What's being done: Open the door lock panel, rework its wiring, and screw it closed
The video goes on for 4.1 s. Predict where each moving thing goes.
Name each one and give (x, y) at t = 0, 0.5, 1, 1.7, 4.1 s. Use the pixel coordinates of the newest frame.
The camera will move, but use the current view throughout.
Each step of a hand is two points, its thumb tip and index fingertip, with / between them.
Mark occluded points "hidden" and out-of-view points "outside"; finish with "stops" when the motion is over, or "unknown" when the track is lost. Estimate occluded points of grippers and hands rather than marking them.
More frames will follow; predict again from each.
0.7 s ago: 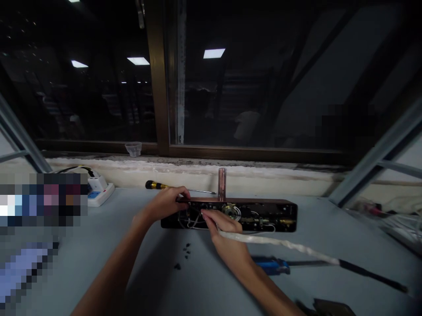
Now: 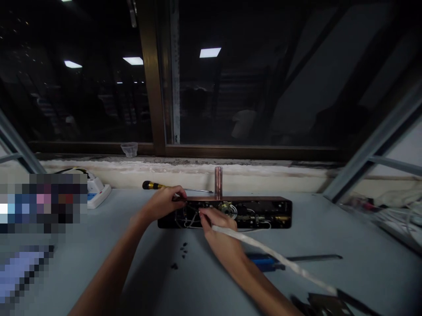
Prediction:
white wrapped cable: (287, 262) (242, 273) (165, 264) (162, 263) (244, 227)
left hand: (183, 203)/(186, 200) (182, 202)/(185, 199) (179, 202)/(185, 199) (176, 202)/(186, 200) (158, 199)/(164, 204)
right hand: (204, 214)/(196, 214) (196, 215)/(189, 207) (190, 208)/(187, 211) (186, 209)/(184, 211) (290, 200)/(279, 209)

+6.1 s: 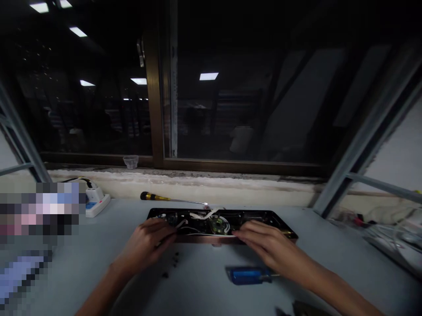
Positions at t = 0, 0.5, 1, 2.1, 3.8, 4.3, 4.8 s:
small brass metal plate: (310, 310) (310, 310) (310, 310) (310, 310) (310, 310) (308, 307) (300, 296)
left hand: (173, 237)/(178, 233) (170, 239)/(179, 234) (173, 236)/(178, 233) (153, 209)/(153, 208) stops
right hand: (243, 238)/(231, 241) (252, 235)/(242, 240) (271, 243)/(254, 232) (260, 248)/(251, 245) (239, 224)/(230, 215) outside/(295, 312) (294, 287)/(284, 285)

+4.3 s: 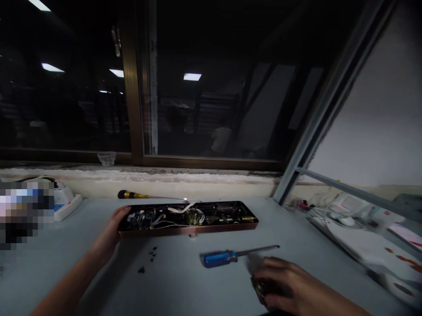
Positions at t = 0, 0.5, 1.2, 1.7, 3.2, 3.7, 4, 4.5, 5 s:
white wrapped cable: (185, 209) (185, 209) (185, 209) (185, 209) (185, 209) (185, 209) (185, 209) (191, 202) (195, 182)
small brass metal plate: (262, 277) (256, 269) (197, 217) stops
long black back plate: hidden hidden hidden hidden hidden hidden hidden (247, 142) (262, 143)
left hand: (130, 209)/(132, 207) (131, 209)/(130, 206) (130, 209)/(131, 206) (130, 208)/(132, 207) (124, 204)/(123, 198) (124, 208)/(123, 199) (118, 207)/(120, 197) (189, 199)/(189, 201) (191, 186)/(192, 194)
right hand: (267, 301)/(254, 284) (252, 263)/(246, 262) (194, 215)/(195, 218) (206, 218)/(200, 212) unknown

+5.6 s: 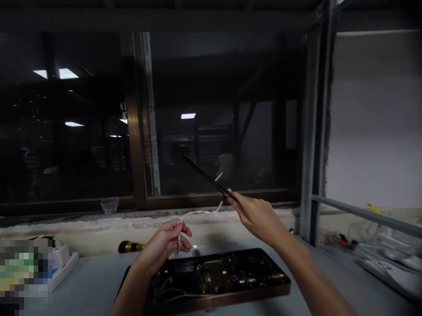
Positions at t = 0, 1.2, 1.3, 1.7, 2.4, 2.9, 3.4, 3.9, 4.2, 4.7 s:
white wrapped cable: (191, 213) (202, 208) (191, 222) (196, 265) stops
long black back plate: (228, 193) (208, 221) (209, 235) (211, 245) (206, 272) (202, 278) stops
left hand: (186, 224)/(188, 233) (186, 225)/(189, 233) (191, 229)/(196, 240) (123, 220)/(126, 216) (179, 313)/(180, 252) outside/(171, 271) outside/(179, 270) (175, 272)/(176, 274) stops
right hand: (232, 201)/(228, 198) (205, 220)/(201, 218) (201, 231)/(193, 230) (222, 248)/(197, 234) (204, 291)/(190, 266) (227, 308)/(213, 259) (232, 312)/(214, 255) (230, 309)/(214, 261) (230, 307)/(215, 262) (229, 304)/(217, 262)

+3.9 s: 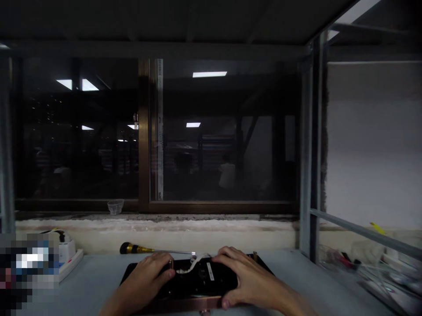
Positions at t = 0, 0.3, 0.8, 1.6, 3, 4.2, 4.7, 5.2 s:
left hand: (174, 270)/(175, 273) (174, 267)/(177, 270) (175, 267)/(177, 273) (143, 260)/(144, 259) (147, 271)/(143, 265) (143, 263)/(138, 262) (138, 256)/(136, 257) outside
right hand: (223, 308)/(211, 264) (223, 306)/(212, 266) (223, 304)/(213, 265) (258, 265)/(251, 257) (261, 270)/(252, 252) (257, 259)/(252, 255) (273, 258)/(268, 249) unknown

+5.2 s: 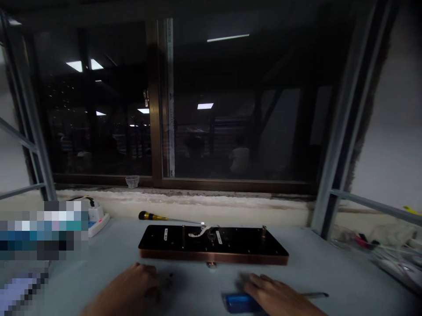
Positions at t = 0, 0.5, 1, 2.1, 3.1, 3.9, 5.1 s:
blue-handled screwdriver: (258, 302) (264, 303) (266, 266) (272, 165) (259, 175) (209, 199) (189, 192)
small black screw: hidden (160, 302) (172, 265) (188, 188) (192, 210) (185, 245) (184, 243)
left hand: (156, 295)/(159, 306) (151, 294)/(164, 309) (170, 268)/(174, 272) (186, 188)/(187, 187) (193, 209)/(193, 214) (180, 246)/(185, 252) (186, 240)/(188, 238)

